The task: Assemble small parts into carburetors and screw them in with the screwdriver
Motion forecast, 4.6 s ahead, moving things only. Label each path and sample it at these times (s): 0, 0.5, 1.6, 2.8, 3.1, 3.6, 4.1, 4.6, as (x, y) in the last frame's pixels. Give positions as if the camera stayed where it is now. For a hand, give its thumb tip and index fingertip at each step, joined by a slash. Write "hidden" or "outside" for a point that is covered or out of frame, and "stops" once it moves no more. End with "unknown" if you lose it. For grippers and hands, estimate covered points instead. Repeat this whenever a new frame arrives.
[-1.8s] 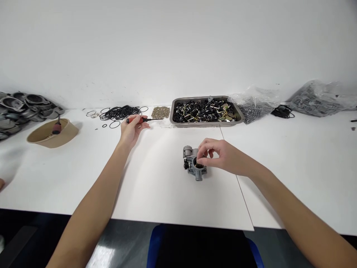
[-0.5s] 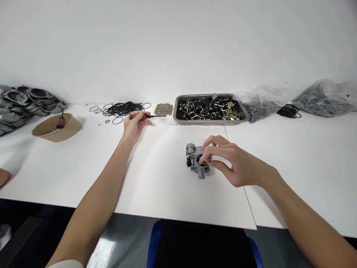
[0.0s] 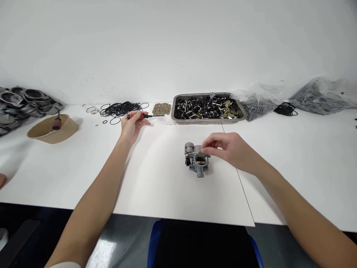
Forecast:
red-handled screwdriver with black cap: (142, 116) (142, 116) (141, 115) (146, 116) (143, 114) (140, 108) (167, 123) (167, 123)
left hand: (142, 111)/(141, 115) (142, 112)/(141, 116) (140, 109)/(140, 113) (147, 112)/(145, 114) (145, 109)/(143, 112) (138, 103)/(139, 108) (165, 116)/(165, 121) (167, 116)/(168, 122)
right hand: (202, 149)/(204, 151) (202, 157)/(202, 160) (200, 143)/(198, 145) (202, 138)/(201, 141) (203, 138)/(201, 141) (205, 135)/(203, 138) (203, 139)/(204, 133) (203, 138)/(204, 137)

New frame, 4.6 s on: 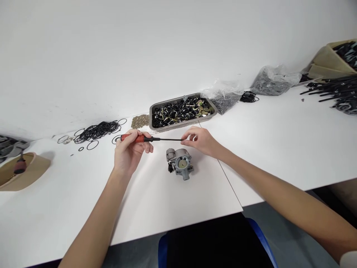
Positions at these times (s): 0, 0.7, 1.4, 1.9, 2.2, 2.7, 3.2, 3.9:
red-handled screwdriver with black cap: (141, 138) (143, 139) (133, 103) (140, 113) (143, 115) (149, 119) (148, 119) (154, 122)
left hand: (139, 132)/(141, 136) (142, 135)/(145, 138) (143, 92)/(140, 101) (149, 100)/(145, 110) (154, 103)/(150, 113) (164, 113)/(163, 118) (168, 118)/(158, 115) (173, 137)/(168, 121)
right hand: (181, 142)/(182, 142) (182, 145)/(185, 145) (183, 140)/(186, 141) (181, 143)/(184, 143) (180, 143)/(184, 143) (180, 143)/(183, 144) (178, 149)/(181, 149) (180, 166)/(178, 158)

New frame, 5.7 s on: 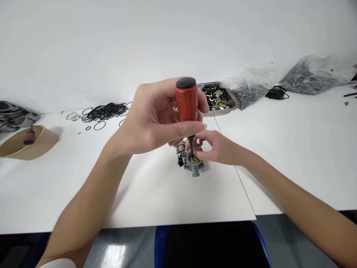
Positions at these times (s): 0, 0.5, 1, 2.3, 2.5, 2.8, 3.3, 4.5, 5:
red-handled screwdriver with black cap: (188, 111) (186, 109) (179, 103) (190, 109) (191, 111) (191, 111) (192, 111) (196, 110) hidden
left hand: (207, 133)/(210, 116) (204, 131)/(208, 112) (201, 128)/(207, 103) (212, 131)/(212, 115) (211, 132)/(214, 118) (209, 134)/(212, 119) (209, 131)/(214, 118) (212, 136)/(231, 82) unknown
right hand: (197, 153)/(188, 150) (197, 153)/(191, 152) (193, 161)/(193, 157) (196, 153)/(190, 151) stops

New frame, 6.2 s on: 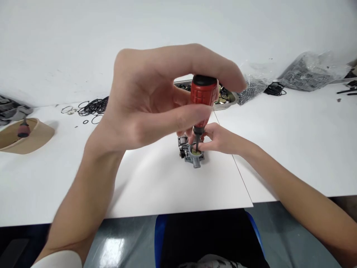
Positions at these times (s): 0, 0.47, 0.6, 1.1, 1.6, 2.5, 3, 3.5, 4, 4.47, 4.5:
red-handled screwdriver with black cap: (202, 108) (202, 113) (204, 111) (201, 109) (203, 107) (205, 103) (201, 105) (207, 102) (215, 104) (221, 107) (220, 102)

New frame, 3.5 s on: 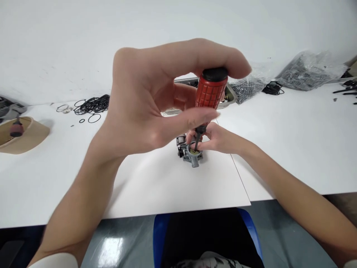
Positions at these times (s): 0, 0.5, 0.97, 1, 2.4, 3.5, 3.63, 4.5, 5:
red-handled screwdriver with black cap: (208, 103) (215, 104) (222, 107) (221, 102) (215, 102) (211, 106) (208, 105) (203, 103) (207, 103)

